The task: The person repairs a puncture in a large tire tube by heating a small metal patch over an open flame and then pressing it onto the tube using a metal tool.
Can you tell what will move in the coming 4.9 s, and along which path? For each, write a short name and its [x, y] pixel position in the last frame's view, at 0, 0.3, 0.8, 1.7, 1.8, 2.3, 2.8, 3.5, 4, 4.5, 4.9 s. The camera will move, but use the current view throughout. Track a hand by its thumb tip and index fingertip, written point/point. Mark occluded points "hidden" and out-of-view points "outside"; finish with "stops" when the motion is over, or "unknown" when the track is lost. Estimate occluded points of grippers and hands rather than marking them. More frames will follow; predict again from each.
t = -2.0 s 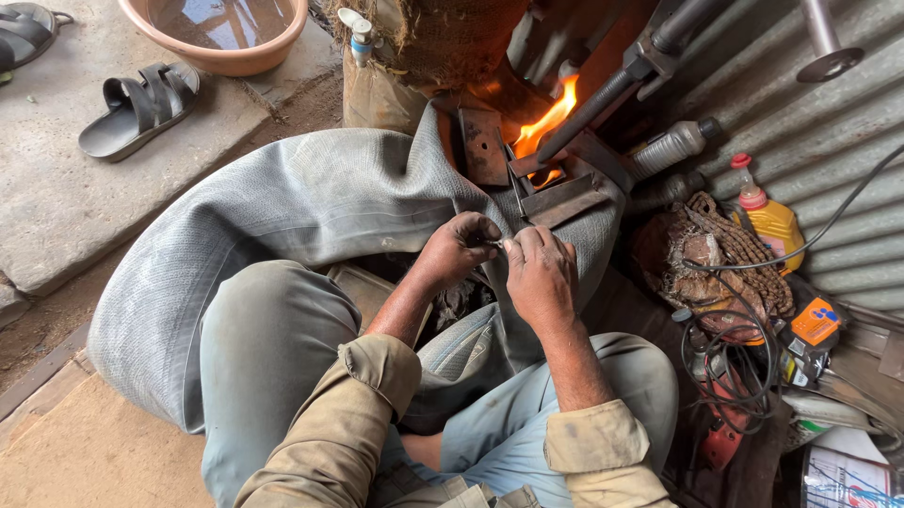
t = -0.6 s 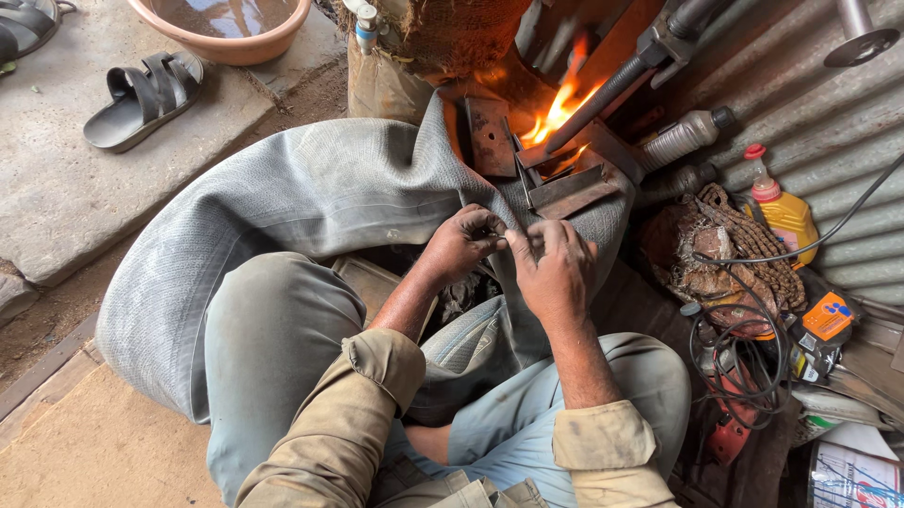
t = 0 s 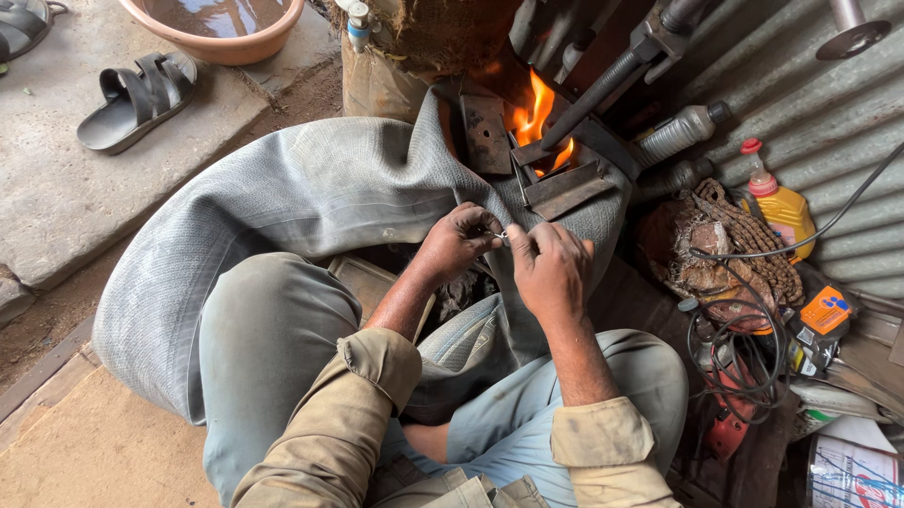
small metal valve tool: [501, 236] [504, 234] [502, 238] [458, 250] [450, 261] hidden hidden hidden hidden hidden hidden
beige hinged toolbox: [370, 289] [370, 289] [370, 289] [370, 289] [370, 289] [383, 304] [379, 294] [390, 289] [397, 289] [393, 276] [395, 264]
left hand: [501, 245]/[495, 235] [501, 244]/[495, 235] [500, 247]/[495, 236] [398, 218]/[414, 228] [398, 238]/[414, 245] [420, 258]/[411, 258] [388, 385]/[384, 382] [383, 372]/[386, 370] [384, 295]/[379, 279] [372, 257]/[368, 257] [370, 253]/[372, 254]
right hand: [511, 229]/[528, 250] [513, 228]/[527, 252] [515, 240]/[518, 234] [474, 245]/[474, 240] [457, 253]/[460, 253] [408, 339]/[416, 287] [413, 326]/[419, 274] [440, 282]/[453, 264] [442, 274]/[435, 284] [406, 297]/[407, 286] [383, 296]/[382, 287]

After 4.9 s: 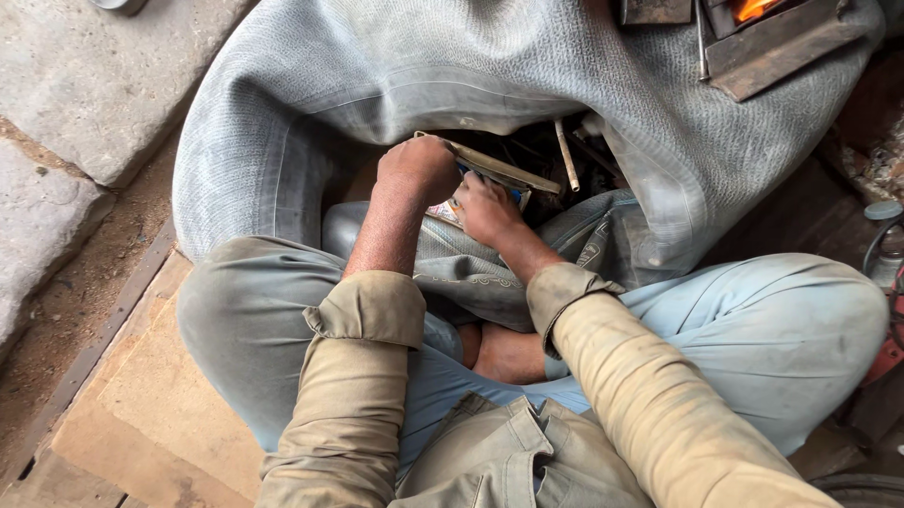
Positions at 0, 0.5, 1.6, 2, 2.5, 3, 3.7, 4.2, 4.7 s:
beige hinged toolbox: [473, 186] [472, 193] [482, 188] [481, 186] [493, 180] [494, 175] [487, 180] stops
yellow-handled tool: [474, 201] [474, 201] [495, 165] [501, 174] stops
right hand: [459, 208]/[457, 196] [492, 216]/[491, 185] [516, 180]/[526, 170] [473, 213]/[475, 211] [436, 190]/[446, 184] [437, 198]/[449, 187] [472, 199]/[472, 200] [465, 207]/[469, 207] [483, 201]/[479, 194]

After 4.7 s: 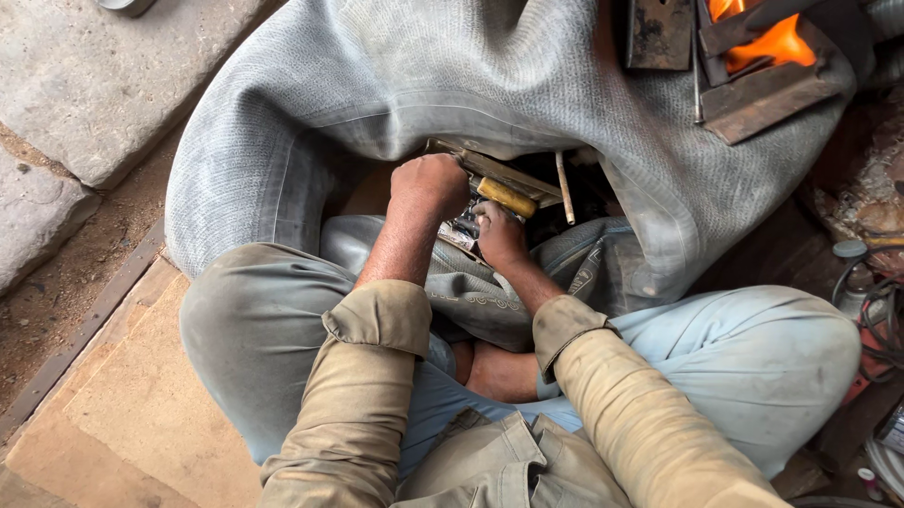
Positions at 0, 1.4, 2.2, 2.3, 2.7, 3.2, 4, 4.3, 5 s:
small metal valve tool: hidden hidden [623, 236] [618, 230] [620, 249] [615, 242] [606, 247] stops
beige hinged toolbox: [483, 195] [467, 227] [433, 228] stops
left hand: [448, 188]/[448, 186] [493, 175]/[504, 180] [573, 193]/[575, 217] [582, 193]/[578, 218] [591, 198]/[588, 226] [595, 200]/[590, 228] [590, 198]/[583, 226] [591, 201]/[590, 230] [599, 220]/[587, 247]
right hand: [480, 216]/[476, 209] [496, 269]/[495, 266] [628, 248]/[628, 226] [622, 243]/[629, 233] [622, 257]/[639, 250] [612, 251]/[630, 246] [616, 255]/[626, 252] [610, 249]/[620, 251] [602, 247]/[601, 264]

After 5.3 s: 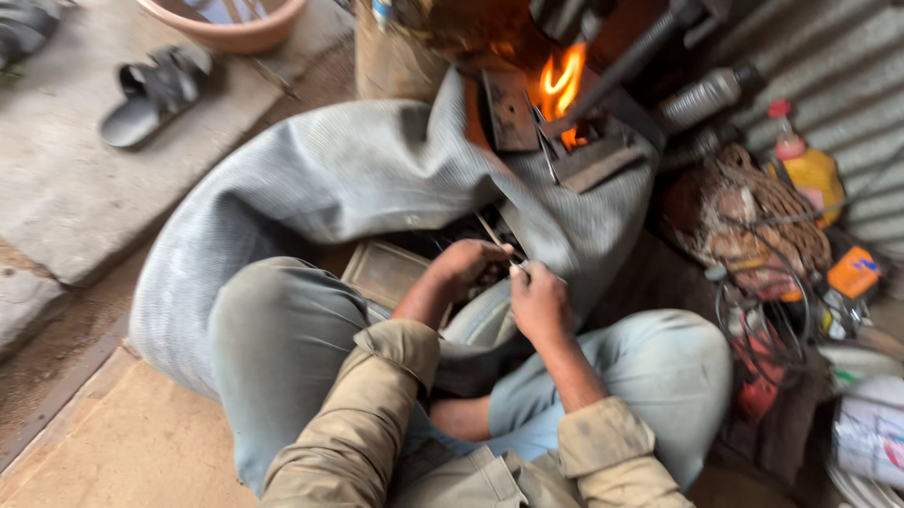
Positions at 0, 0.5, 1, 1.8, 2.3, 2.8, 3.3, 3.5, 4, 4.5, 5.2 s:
right hand: [515, 268]/[524, 280] [515, 268]/[519, 282] [516, 272]/[513, 277] [512, 285]/[528, 266] [509, 278]/[518, 283] [512, 275]/[519, 282] [513, 273]/[519, 284] [511, 274]/[519, 285] [512, 271]/[504, 270] [505, 289]/[522, 277] [514, 269]/[515, 276]

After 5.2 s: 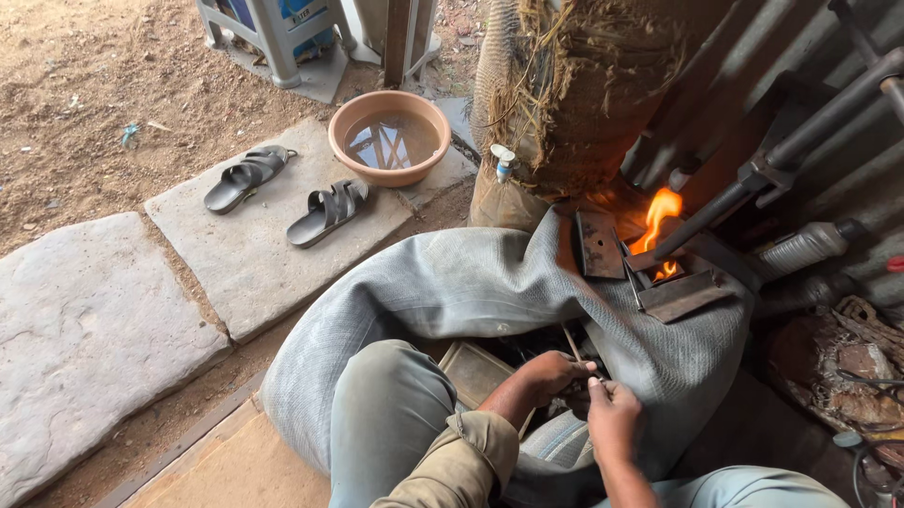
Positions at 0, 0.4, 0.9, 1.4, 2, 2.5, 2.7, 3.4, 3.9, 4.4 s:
right hand: [594, 378]/[596, 386] [593, 380]/[591, 383] [589, 390]/[612, 372] [586, 379]/[596, 390] [600, 379]/[608, 390] [590, 372]/[600, 387] [591, 367]/[584, 382] [596, 365]/[598, 380] [586, 399]/[611, 386] [597, 371]/[590, 386]

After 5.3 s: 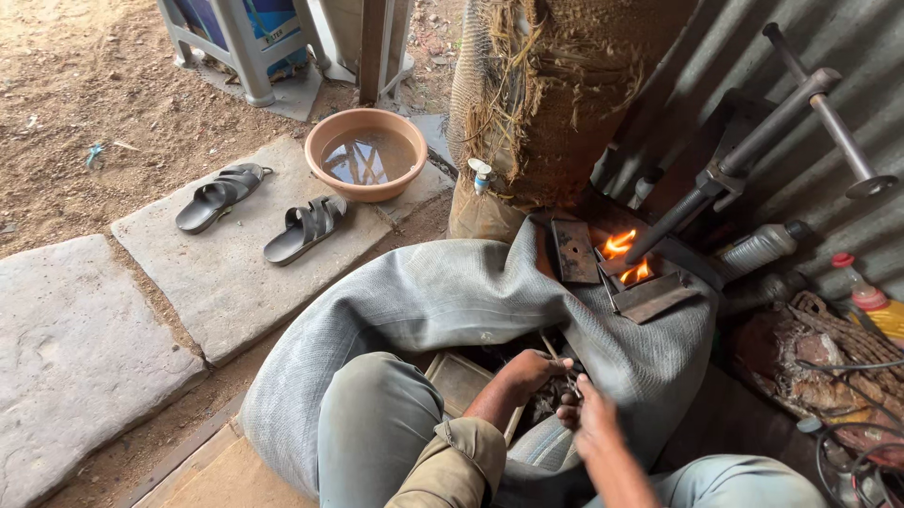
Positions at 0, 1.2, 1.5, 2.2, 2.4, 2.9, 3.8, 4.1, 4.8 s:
right hand: [582, 375]/[569, 389] [566, 395]/[583, 385] [566, 377]/[578, 390] [567, 393]/[582, 384] [564, 382]/[579, 386] [572, 387]/[595, 386] [578, 374]/[579, 386] [569, 395]/[584, 381] [575, 373]/[582, 388]

